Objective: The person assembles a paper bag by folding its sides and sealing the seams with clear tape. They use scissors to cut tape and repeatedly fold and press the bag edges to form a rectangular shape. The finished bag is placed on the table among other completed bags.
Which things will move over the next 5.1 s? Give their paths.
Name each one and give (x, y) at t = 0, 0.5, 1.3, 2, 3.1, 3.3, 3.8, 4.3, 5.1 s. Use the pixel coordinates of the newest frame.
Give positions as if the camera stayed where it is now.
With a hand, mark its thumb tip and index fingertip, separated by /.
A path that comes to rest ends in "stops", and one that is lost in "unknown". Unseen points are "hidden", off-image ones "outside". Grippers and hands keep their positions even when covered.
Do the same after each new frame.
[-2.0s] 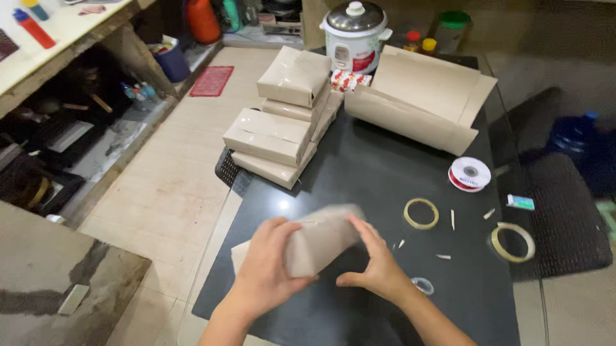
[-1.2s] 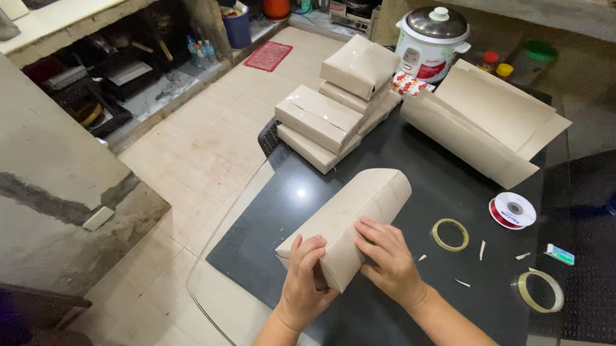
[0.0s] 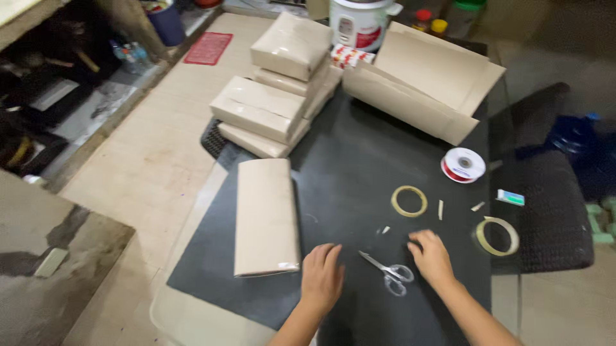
brown paper bag: (267, 217) (267, 217) (267, 217) (267, 217) (267, 217) (267, 217) (267, 217) (272, 212) (285, 208)
scissors with clear handles: (388, 272) (388, 272) (388, 272) (394, 295) (363, 268) (352, 264) (362, 272) stops
thin roll of clear tape: (409, 201) (409, 198) (401, 204) (389, 217) stops
left hand: (341, 268)/(336, 246) (371, 249)/(361, 243) (349, 266)/(344, 263) (343, 245)/(341, 247) (312, 248)/(314, 246) (302, 254)/(304, 251) (258, 250)/(262, 236) (237, 264)/(248, 242) (268, 250)/(231, 207)
right hand: (410, 245)/(412, 237) (411, 226)/(405, 212) (404, 222)/(394, 216) (394, 306)/(395, 298) (372, 282)/(375, 272) (353, 267)/(354, 261) (294, 227)/(292, 225) (303, 255)/(314, 244) (293, 165)/(324, 145)

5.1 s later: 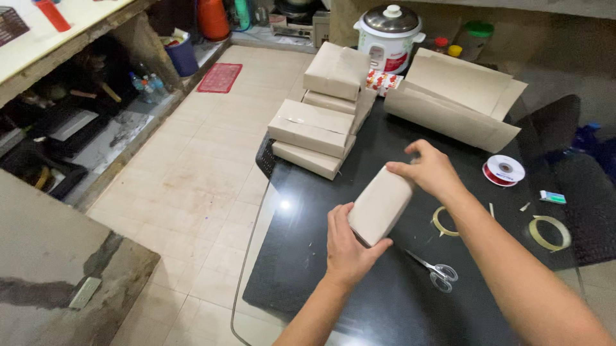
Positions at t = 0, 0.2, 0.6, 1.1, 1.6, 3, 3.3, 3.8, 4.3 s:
brown paper bag: (378, 208) (373, 208) (374, 213) (360, 208) (356, 214) (363, 212) (362, 214) (361, 213) (360, 208)
left hand: (388, 241)/(350, 203) (387, 235)/(352, 204) (384, 233)/(355, 205) (352, 218)/(333, 199) (365, 222)/(339, 200) (351, 217)/(336, 200) (350, 213)/(335, 199) (364, 233)/(334, 196) (366, 242)/(329, 198)
right hand: (389, 167)/(409, 150) (401, 152)/(413, 134) (416, 177)/(414, 178) (392, 184)/(386, 191) (363, 188)/(360, 194) (348, 203)/(335, 194) (342, 213)/(331, 207) (352, 236)/(345, 215) (368, 237)/(375, 218)

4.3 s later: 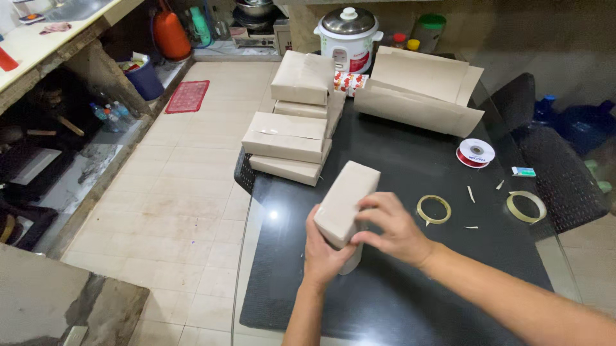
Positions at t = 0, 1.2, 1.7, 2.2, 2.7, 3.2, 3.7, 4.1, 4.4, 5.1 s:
scissors with clear handles: (427, 261) (427, 261) (427, 261) (418, 284) (442, 281) (418, 225) (412, 222) (422, 212) (445, 239) (429, 260)
thin roll of clear tape: (433, 209) (447, 206) (459, 170) (432, 208) stops
left hand: (357, 243)/(315, 205) (407, 239)/(403, 235) (431, 230)/(430, 225) (399, 251)/(397, 249) (392, 233)/(390, 236) (421, 256)/(416, 255) (399, 276)/(392, 273) (399, 270)/(394, 271) (406, 256)/(405, 262) (408, 255)/(408, 259)
right hand: (357, 238)/(361, 219) (458, 220)/(453, 218) (458, 191)/(458, 187) (423, 275)/(431, 274) (463, 291)/(461, 279) (431, 238)/(432, 223) (429, 225)/(424, 213) (439, 214)/(433, 202) (460, 245)/(456, 249) (440, 266)/(443, 275)

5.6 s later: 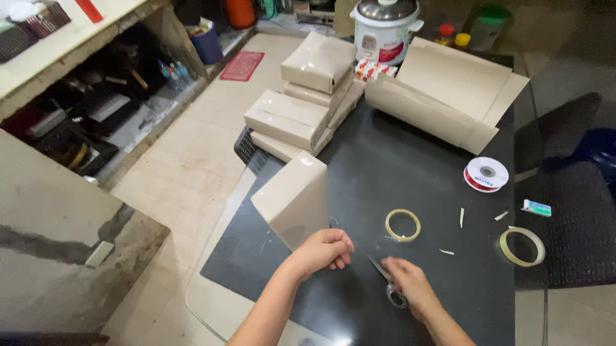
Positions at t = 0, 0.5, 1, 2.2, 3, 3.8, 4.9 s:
brown paper bag: (293, 199) (293, 199) (293, 199) (284, 206) (273, 200) (301, 207) (292, 224)
left hand: (348, 246)/(349, 252) (317, 256)/(315, 259) (264, 172)/(253, 174) (276, 225)/(262, 179) (258, 212)/(241, 182) (280, 250)/(250, 189) (272, 243)/(260, 194)
right hand: (387, 261)/(382, 261) (328, 248)/(324, 256) (273, 175)/(279, 178) (283, 186)/(302, 174) (328, 202)/(343, 198) (316, 236)/(317, 227) (303, 249)/(324, 197)

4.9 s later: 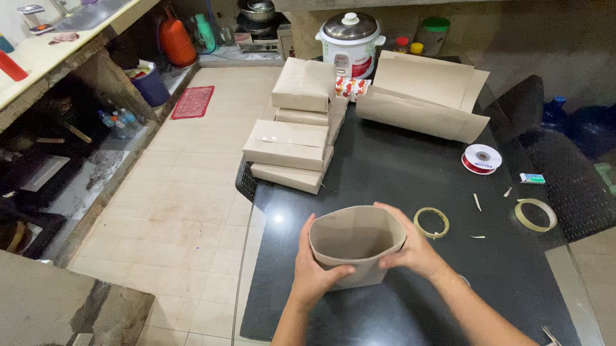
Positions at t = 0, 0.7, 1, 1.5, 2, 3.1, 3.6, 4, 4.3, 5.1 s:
brown paper bag: (354, 246) (370, 240) (366, 231) (364, 241) (369, 228) (367, 229) (367, 227) (360, 232) (356, 234) (355, 234)
scissors with clear handles: (445, 281) (445, 281) (445, 281) (445, 281) (445, 281) (438, 282) (436, 205) (385, 235) (380, 233) (375, 232)
left hand: (352, 271)/(316, 224) (364, 249)/(329, 210) (356, 247)/(326, 210) (337, 233)/(321, 206) (370, 248)/(367, 234) (363, 239)/(360, 235) (362, 232)/(359, 229) stops
right hand: (379, 268)/(379, 210) (385, 250)/(385, 207) (419, 252)/(421, 202) (382, 245)/(379, 196) (376, 258)/(391, 204) (450, 290)/(450, 283) (473, 226)/(448, 185) (410, 228)/(399, 219) (402, 224)/(391, 213) (393, 221)/(380, 215)

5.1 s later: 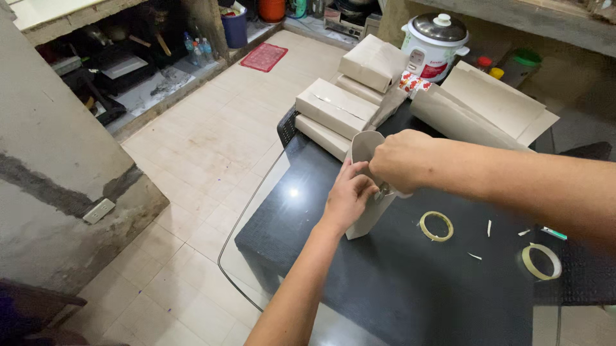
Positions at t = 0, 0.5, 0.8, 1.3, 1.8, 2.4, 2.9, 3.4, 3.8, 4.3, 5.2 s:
brown paper bag: (369, 188) (368, 190) (368, 189) (375, 186) (365, 181) (362, 182) (360, 183) (360, 183) (359, 184) (357, 188) (342, 206)
scissors with clear handles: (387, 189) (387, 192) (405, 182) (437, 164) (420, 163) (399, 175) (397, 176) (395, 173) (394, 171) (431, 190) (405, 253)
left hand: (375, 190)/(370, 186) (377, 188)/(372, 183) (371, 190)/(374, 182) (379, 204)/(372, 190) (363, 187)/(361, 185) (373, 193)/(374, 191) (368, 190)/(369, 187) (369, 186)/(368, 185) (363, 190)/(363, 186) (355, 191)/(358, 193) (365, 208)/(373, 208)
right hand: (406, 185)/(398, 178) (406, 187)/(399, 179) (392, 193)/(387, 189) (459, 158)/(448, 147) (436, 153)/(432, 147) (409, 168)/(408, 162) (408, 169)/(408, 163) (395, 168)/(399, 164) (404, 157)/(400, 151) (430, 213)/(439, 191) (390, 208)/(391, 218)

